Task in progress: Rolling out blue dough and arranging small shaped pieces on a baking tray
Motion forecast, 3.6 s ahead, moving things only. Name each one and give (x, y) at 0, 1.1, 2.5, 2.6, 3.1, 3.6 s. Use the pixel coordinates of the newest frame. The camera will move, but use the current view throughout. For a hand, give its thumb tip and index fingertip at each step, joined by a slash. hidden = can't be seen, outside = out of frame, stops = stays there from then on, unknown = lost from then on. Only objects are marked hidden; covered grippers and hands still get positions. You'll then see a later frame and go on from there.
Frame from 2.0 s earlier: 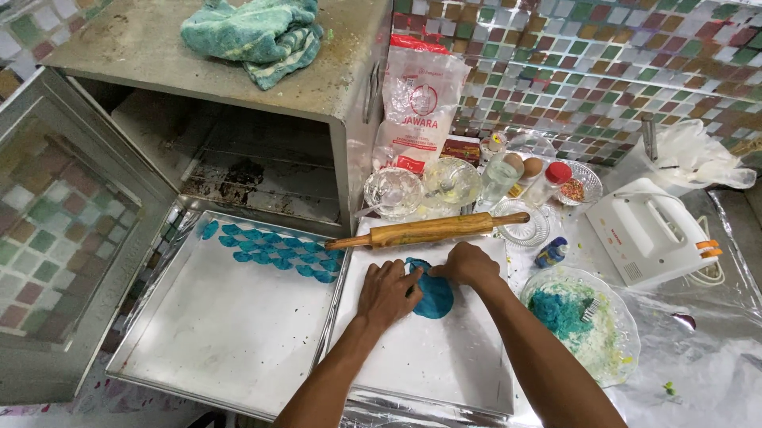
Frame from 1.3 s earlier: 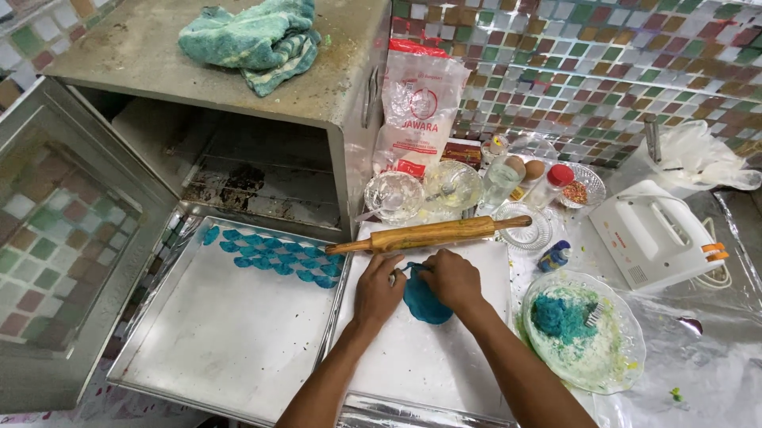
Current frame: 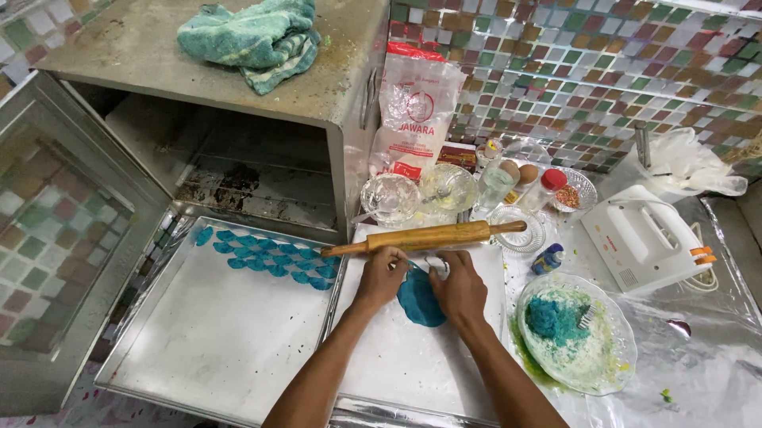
leaf-shaped blue dough piece: hidden hidden (429, 265) (429, 269) (428, 272) (391, 275)
left hand: (404, 262)/(405, 259) (418, 276)/(413, 276) (418, 263)/(422, 255) (423, 268)/(424, 258) (430, 280)/(432, 256) (385, 264)/(385, 259)
right hand: (435, 271)/(438, 257) (436, 284)/(433, 275) (441, 263)/(434, 262) (439, 268)/(433, 266) (433, 269)/(430, 264) (456, 264)/(452, 262)

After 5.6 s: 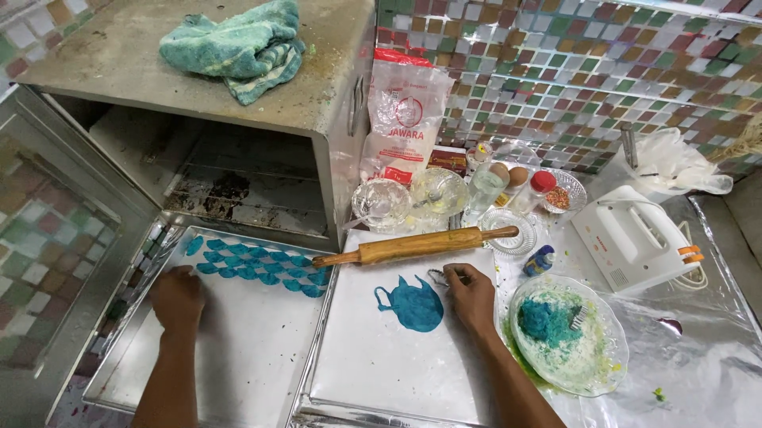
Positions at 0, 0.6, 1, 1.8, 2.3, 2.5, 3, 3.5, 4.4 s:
small fluted metal cookie cutter: (438, 277) (438, 278) (438, 280) (419, 289) (417, 290) stops
left hand: (190, 278)/(192, 273) (201, 277)/(197, 266) (355, 293)/(359, 280) (395, 295)/(396, 279) (390, 293)/(399, 285) (387, 291)/(397, 284) (384, 294)/(397, 285) (385, 295)/(399, 289) (394, 302)/(405, 284)
right hand: (449, 269)/(445, 267) (456, 268)/(451, 264) (441, 286)/(436, 271) (419, 301)/(412, 283) (418, 300)/(410, 283) (416, 301)/(408, 283) (416, 300)/(407, 283) (418, 297)/(413, 292) (414, 296)/(414, 292)

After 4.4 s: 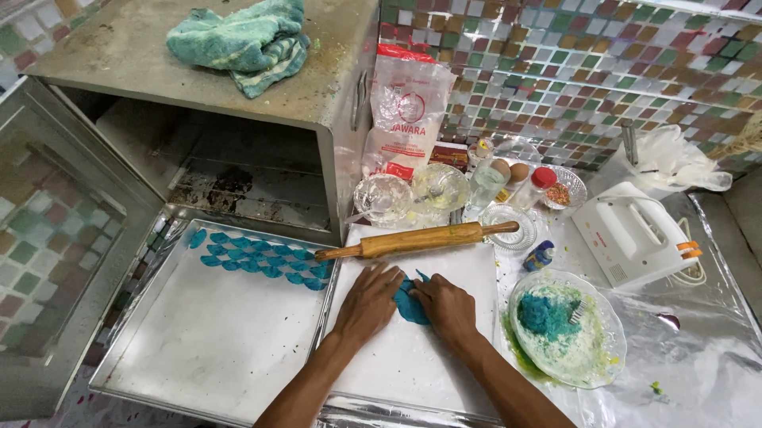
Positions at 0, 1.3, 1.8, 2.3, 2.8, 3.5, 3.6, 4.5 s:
small fluted metal cookie cutter: (416, 288) (416, 287) (418, 287) (414, 284) (410, 285) (443, 275) stops
left hand: (395, 296)/(406, 278) (394, 297)/(402, 271) (395, 298)/(399, 282) (393, 296)/(399, 281) (389, 290)/(393, 272) (393, 283)/(397, 267) (397, 279)/(404, 265) (402, 272)/(407, 273)
right hand: (415, 290)/(416, 286) (427, 286)/(426, 290) (425, 287)/(425, 293) (415, 292)/(414, 277) (406, 294)/(412, 281) (442, 281)/(447, 266) (441, 282)/(444, 268) (420, 298)/(413, 288)

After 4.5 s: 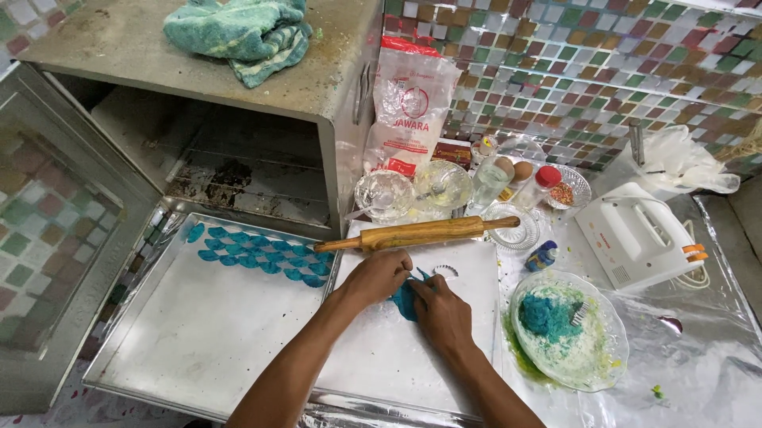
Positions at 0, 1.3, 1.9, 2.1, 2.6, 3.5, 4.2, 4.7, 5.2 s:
leaf-shaped blue dough piece: hidden (411, 285) (397, 257) (396, 260) (334, 257) (194, 252) (192, 244) stops
left hand: (403, 271)/(408, 272) (408, 275)/(402, 280) (397, 274)/(397, 248) (394, 274)/(392, 251) (334, 262)/(329, 250) (187, 251)/(193, 245) (176, 247)/(194, 243) (176, 254)/(189, 242) (177, 249)/(180, 243)

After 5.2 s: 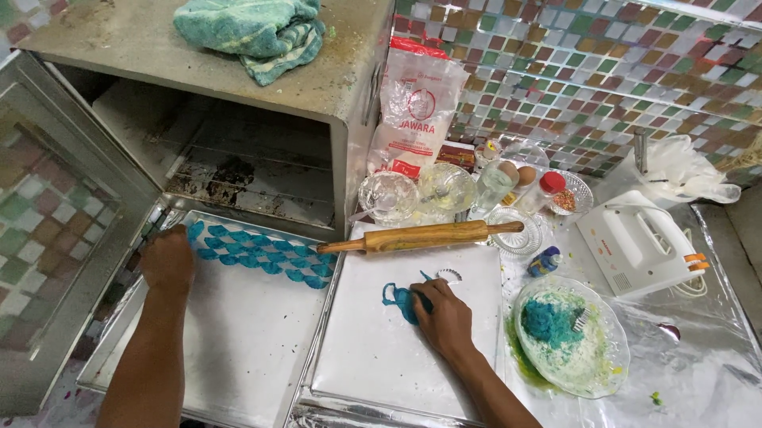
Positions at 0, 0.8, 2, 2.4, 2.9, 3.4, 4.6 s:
left hand: (175, 246)/(179, 241) (184, 270)/(179, 253) (195, 258)/(183, 235) (189, 264)/(178, 260) (220, 271)/(222, 291) (387, 300)/(385, 286) (415, 290)/(414, 276)
right hand: (417, 301)/(413, 289) (415, 299)/(412, 288) (416, 298)/(413, 289) (415, 298)/(412, 288) (424, 295)/(419, 284) (450, 288)/(447, 276) (456, 287)/(452, 277)

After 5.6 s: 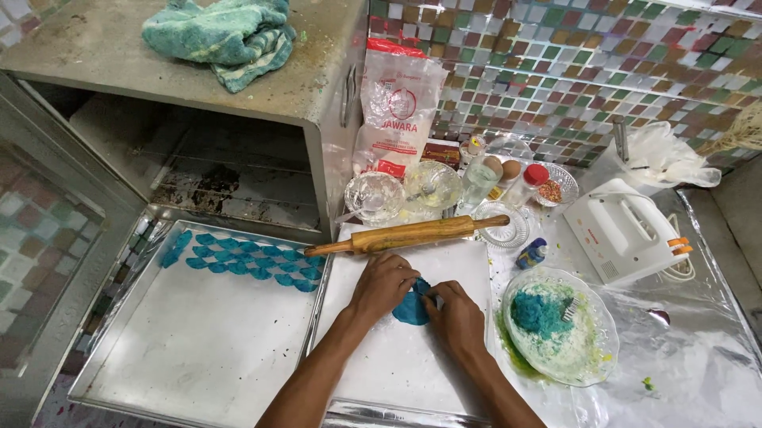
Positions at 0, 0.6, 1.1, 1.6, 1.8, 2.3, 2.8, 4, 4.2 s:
small fluted metal cookie cutter: (426, 291) (426, 288) (425, 288) (424, 288) (421, 287) (422, 287) (424, 288) (443, 287) (450, 284)
leaf-shaped blue dough piece: hidden (421, 287) (421, 287) (421, 287) (421, 287) (421, 287) (421, 287) (445, 283) (448, 283)
left hand: (413, 280)/(419, 275) (417, 275)/(413, 278) (412, 267)/(399, 271) (412, 270)/(401, 272) (417, 280)/(401, 271) (417, 282)/(399, 271) (413, 280)/(404, 277) (443, 274)/(440, 274) (432, 270)/(436, 266)
right hand: (427, 302)/(428, 297) (430, 300)/(431, 290) (430, 298)/(433, 288) (430, 297)/(432, 289) (430, 296)/(428, 306) (428, 296)/(429, 294) (430, 296)/(428, 301) (435, 289)/(437, 277) (443, 286)/(442, 280)

